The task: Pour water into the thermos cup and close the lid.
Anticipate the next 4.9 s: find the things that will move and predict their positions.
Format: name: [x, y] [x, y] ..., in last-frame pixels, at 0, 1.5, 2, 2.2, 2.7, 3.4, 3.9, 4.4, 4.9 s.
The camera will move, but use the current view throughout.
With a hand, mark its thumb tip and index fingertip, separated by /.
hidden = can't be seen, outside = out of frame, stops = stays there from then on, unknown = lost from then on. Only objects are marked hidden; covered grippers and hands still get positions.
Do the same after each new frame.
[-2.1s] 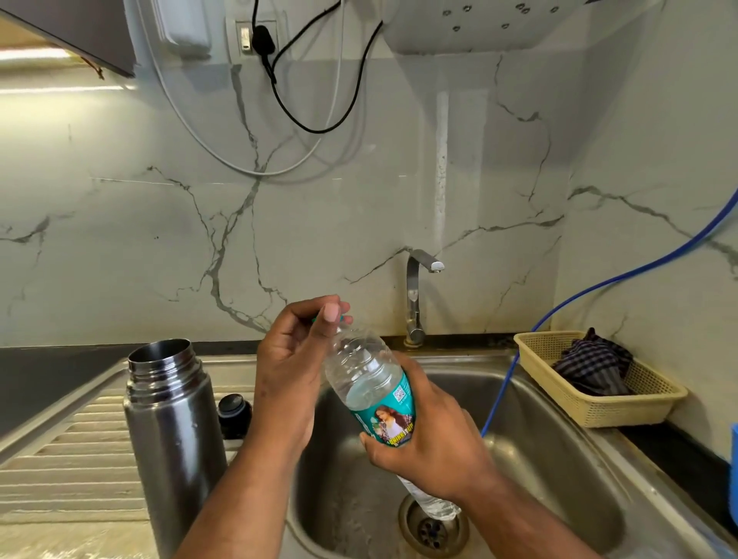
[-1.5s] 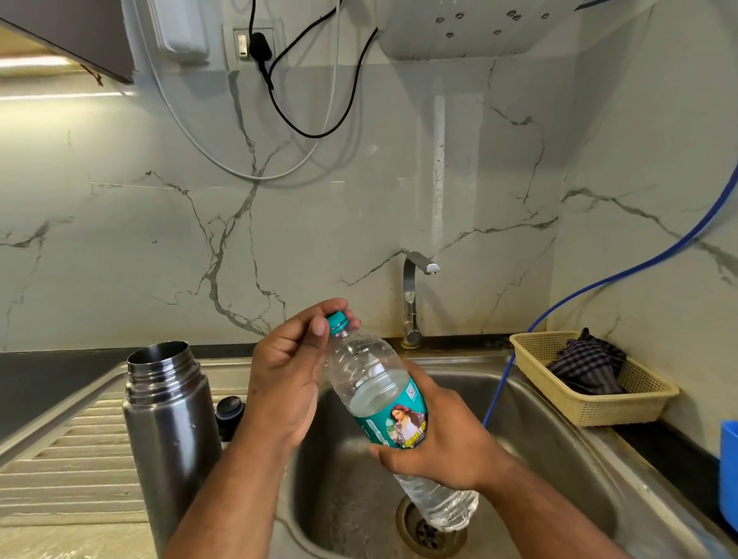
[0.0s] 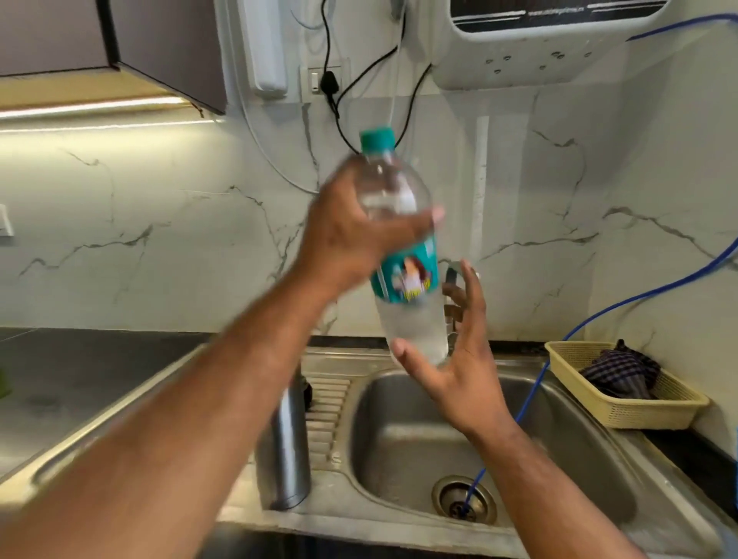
clear plastic water bottle with teal label: [402, 256] [144, 373] [126, 390] [124, 389] [98, 392] stops
teal bottle cap: [377, 141] [130, 279] [106, 293] stops
stainless steel thermos: [284, 432] [284, 432] [284, 432] [284, 432] [284, 432] [274, 416] [278, 419] [284, 421] [287, 423]
black thermos stopper: [307, 395] hidden hidden hidden hidden hidden [319, 316] [278, 300] [277, 326]
left hand: [440, 212]/[400, 171] [172, 314]/[139, 295] [156, 333]/[120, 306] [148, 333]/[104, 301] [161, 328]/[156, 305] [253, 409]/[252, 352] [282, 409]/[271, 365] [306, 416]/[265, 364] [304, 421]/[278, 373]
right hand: [394, 347]/[466, 265] [366, 391]/[385, 346] [367, 394]/[387, 350] [367, 395]/[388, 350] [363, 396]/[377, 356] [284, 402]/[292, 401] [305, 340]/[320, 310] [279, 312]/[263, 275] [278, 340]/[254, 311]

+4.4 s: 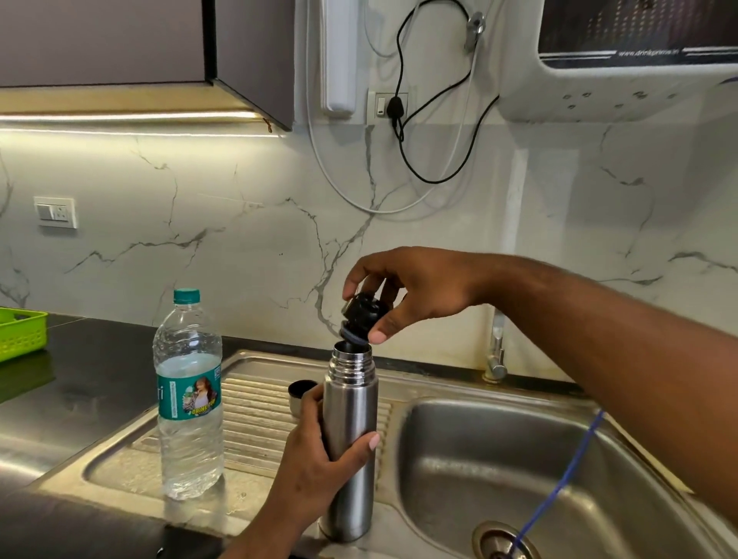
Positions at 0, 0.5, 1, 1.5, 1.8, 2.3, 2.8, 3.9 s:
black thermos stopper: [360, 318] [351, 344] [348, 350] [352, 352] [356, 359] [351, 342] [348, 348] [356, 354]
left hand: [382, 443]/[339, 382] [380, 448]/[347, 393] [379, 445]/[345, 392] [380, 442]/[350, 398] [379, 442]/[351, 398] [384, 438]/[349, 390] [387, 437]/[354, 395] [380, 441]/[352, 395]
right hand: [366, 331]/[346, 291] [356, 359]/[330, 326] [348, 361]/[331, 331] [332, 366]/[361, 338] [316, 352]/[362, 340] [339, 366]/[335, 344] [342, 367]/[333, 350] [323, 359]/[359, 348]

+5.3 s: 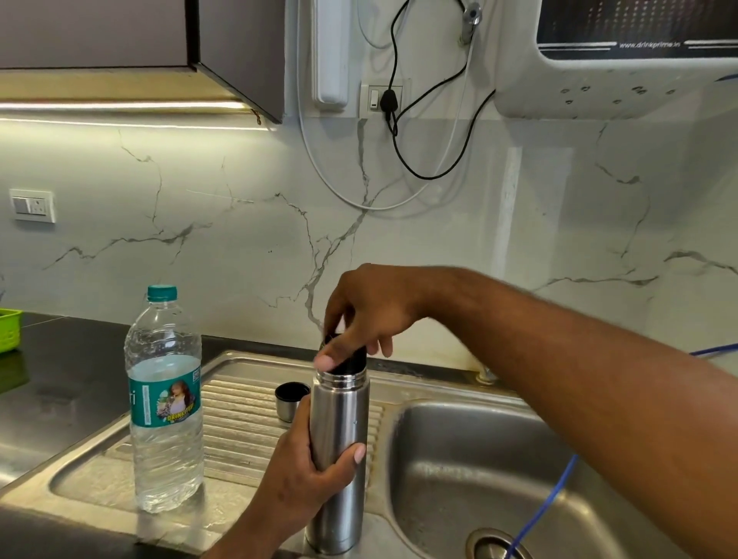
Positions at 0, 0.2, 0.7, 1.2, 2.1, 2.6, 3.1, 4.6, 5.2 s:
black thermos stopper: [345, 358] [343, 358] [340, 344] [345, 343] [345, 340] [347, 342] [348, 343] hidden hidden
steel thermos cup lid: [292, 401] [292, 401] [292, 401] [292, 401] [292, 401] [297, 398] [301, 367] [352, 346] [351, 362]
left hand: [366, 449]/[337, 393] [365, 448]/[336, 390] [378, 427]/[362, 391] [383, 425]/[361, 398] [378, 406]/[342, 382] [300, 391]/[296, 374] [299, 371]/[306, 377] [384, 396]/[346, 361] [383, 397]/[339, 361]
right hand: [319, 357]/[329, 342] [304, 348]/[344, 341] [311, 361]/[294, 327] [303, 334]/[314, 320] [322, 333]/[326, 322] [322, 334]/[334, 332] [322, 332]/[336, 333] [358, 357]/[320, 333] [303, 350]/[368, 349]

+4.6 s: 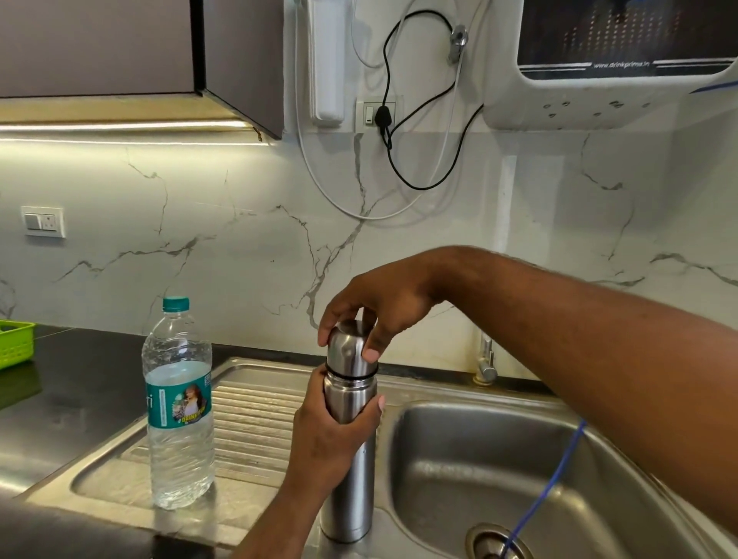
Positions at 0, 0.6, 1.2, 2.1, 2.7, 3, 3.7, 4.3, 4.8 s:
stainless steel thermos: [349, 449] [351, 452] [351, 451] [352, 452] [353, 452] [352, 452] [353, 447] [348, 447] [350, 367]
steel thermos cup lid: [351, 349] [350, 364] [351, 364] [351, 367] [353, 368] [350, 365] [343, 362] [351, 360] [351, 302]
left hand: [381, 395]/[346, 363] [381, 396]/[340, 363] [381, 398]/[342, 369] [381, 399]/[343, 370] [382, 399]/[344, 369] [386, 409]/[351, 378] [388, 403]/[344, 385] [345, 451]/[338, 426] [318, 434]/[317, 431]
right hand: [356, 359]/[321, 338] [306, 354]/[366, 351] [314, 356]/[360, 346] [296, 351]/[349, 355] [320, 363]/[350, 355] [320, 380]/[334, 358] [315, 344]/[333, 338] [320, 444]/[340, 400] [329, 359]/[349, 338]

